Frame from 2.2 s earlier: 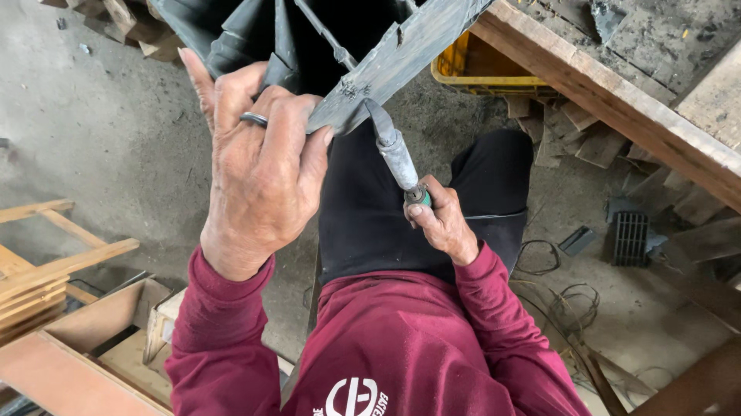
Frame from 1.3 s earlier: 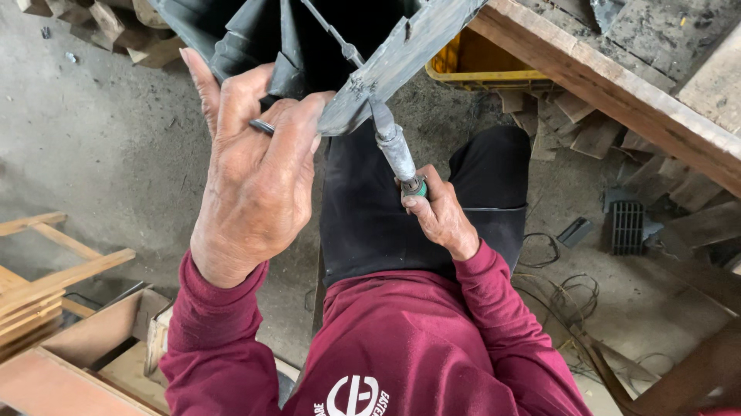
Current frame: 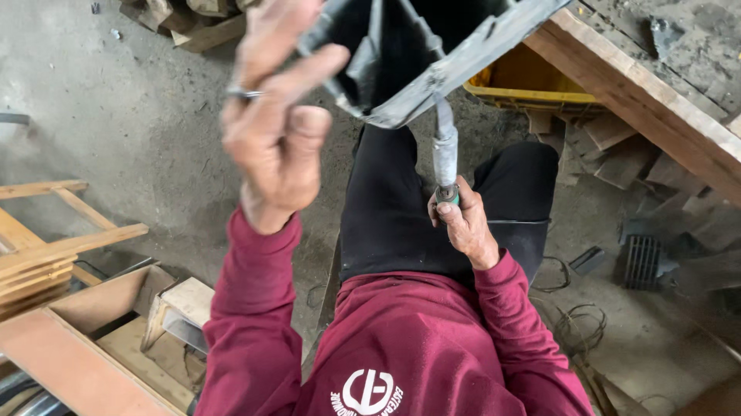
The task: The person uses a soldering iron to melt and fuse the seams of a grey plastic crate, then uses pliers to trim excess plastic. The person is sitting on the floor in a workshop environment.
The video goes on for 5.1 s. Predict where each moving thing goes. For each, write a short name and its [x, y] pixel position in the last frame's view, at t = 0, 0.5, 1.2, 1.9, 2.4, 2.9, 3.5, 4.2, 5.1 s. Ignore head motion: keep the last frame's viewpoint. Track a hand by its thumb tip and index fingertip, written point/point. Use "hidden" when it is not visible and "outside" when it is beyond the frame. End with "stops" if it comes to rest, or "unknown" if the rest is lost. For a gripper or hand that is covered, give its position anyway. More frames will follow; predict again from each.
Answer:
soldering iron with green handle: [446, 173] [447, 165] [485, 194] [482, 162] [483, 162] [484, 162] [472, 163] stops
left hand: [312, 116]/[331, 51] [423, 92]/[426, 65] [414, 112]/[394, 99] [423, 124]/[408, 116] [426, 124]/[408, 117] [424, 123]/[413, 113] [424, 123]/[417, 105] stops
right hand: [441, 204]/[437, 198] [441, 197]/[435, 188] [462, 231]/[488, 205] [476, 207]/[498, 171] [487, 196]/[502, 162] [489, 199]/[507, 163] [473, 201]/[493, 166] stops

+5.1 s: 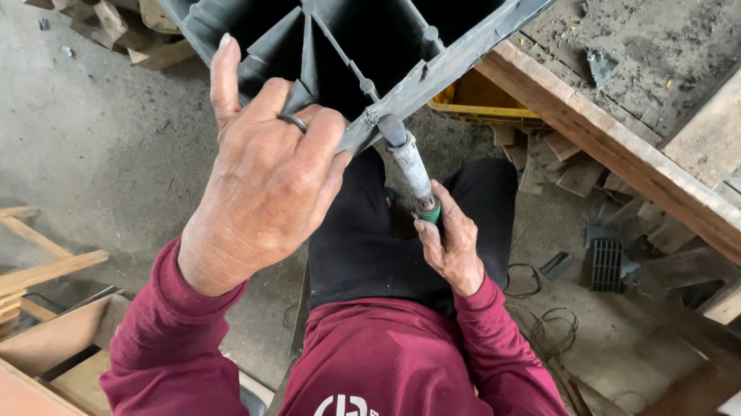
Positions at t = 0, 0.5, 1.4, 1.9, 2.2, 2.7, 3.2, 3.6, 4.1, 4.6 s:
soldering iron with green handle: [418, 180] [419, 184] [427, 194] [440, 198] [468, 206] [429, 181] [416, 190] [411, 196] [415, 180] [410, 183]
left hand: [341, 154]/[328, 136] [352, 154]/[332, 152] [356, 155]/[338, 156] [345, 147]/[332, 155] [338, 139]/[332, 152] [338, 139]/[331, 154] [340, 144]/[332, 152] [341, 142]/[327, 150] [343, 157]/[333, 145] [340, 156]/[325, 150]
right hand: [422, 214]/[435, 182] [422, 219]/[435, 188] [433, 232]/[445, 193] [452, 246]/[465, 202] [492, 268]/[499, 207] [430, 219]/[444, 180] [420, 224]/[431, 191] [419, 228]/[427, 200] [415, 208]/[430, 180] [417, 215]/[425, 183]

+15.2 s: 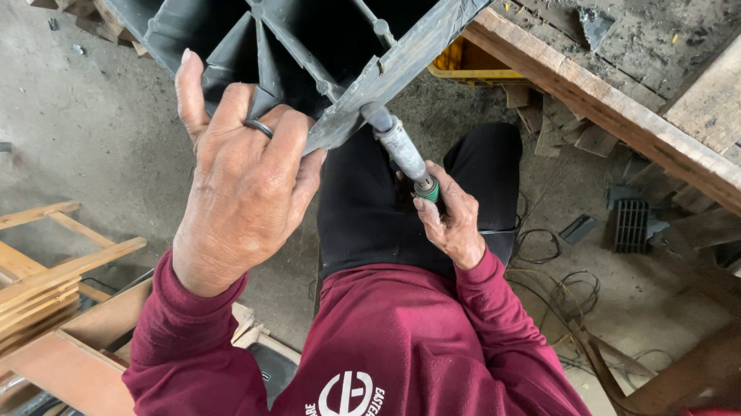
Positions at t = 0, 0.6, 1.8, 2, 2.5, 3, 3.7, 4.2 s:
soldering iron with green handle: [413, 165] [405, 169] [421, 182] [436, 206] [607, 196] outside outside outside
left hand: [316, 152]/[296, 145] [322, 158]/[305, 148] [320, 163]/[307, 148] [322, 179]/[290, 141] [522, 312]/[526, 256] [662, 344]/[697, 291] [714, 211]/outside [707, 227]/outside
right hand: [420, 192]/[429, 162] [414, 195]/[424, 165] [424, 223]/[422, 191] [429, 249]/[435, 214] [535, 251]/[602, 221] [679, 275]/outside [702, 240]/outside outside

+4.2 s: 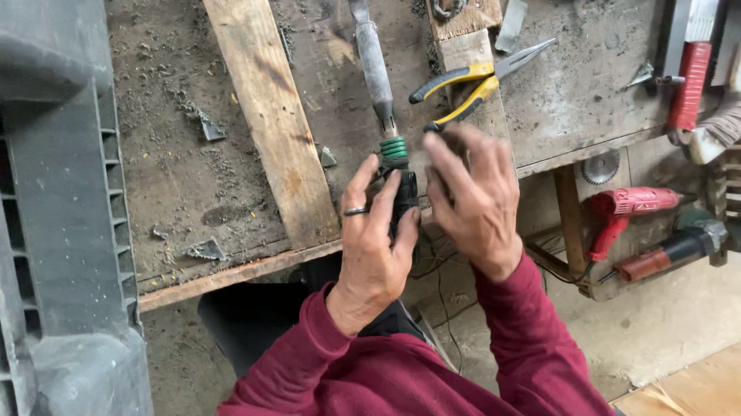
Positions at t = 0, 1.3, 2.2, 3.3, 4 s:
soldering iron with green handle: [388, 125] [414, 192] stops
yellow and black long-nose pliers: [484, 77] [516, 251] [299, 357] [275, 285] [322, 285]
small grey plastic strip: [511, 25] hidden [180, 412] outside hidden
right hand: [431, 170]/[428, 135] [574, 277]/[539, 257] [281, 359]/[281, 356] [264, 316]/[251, 318] [325, 286]/[313, 285]

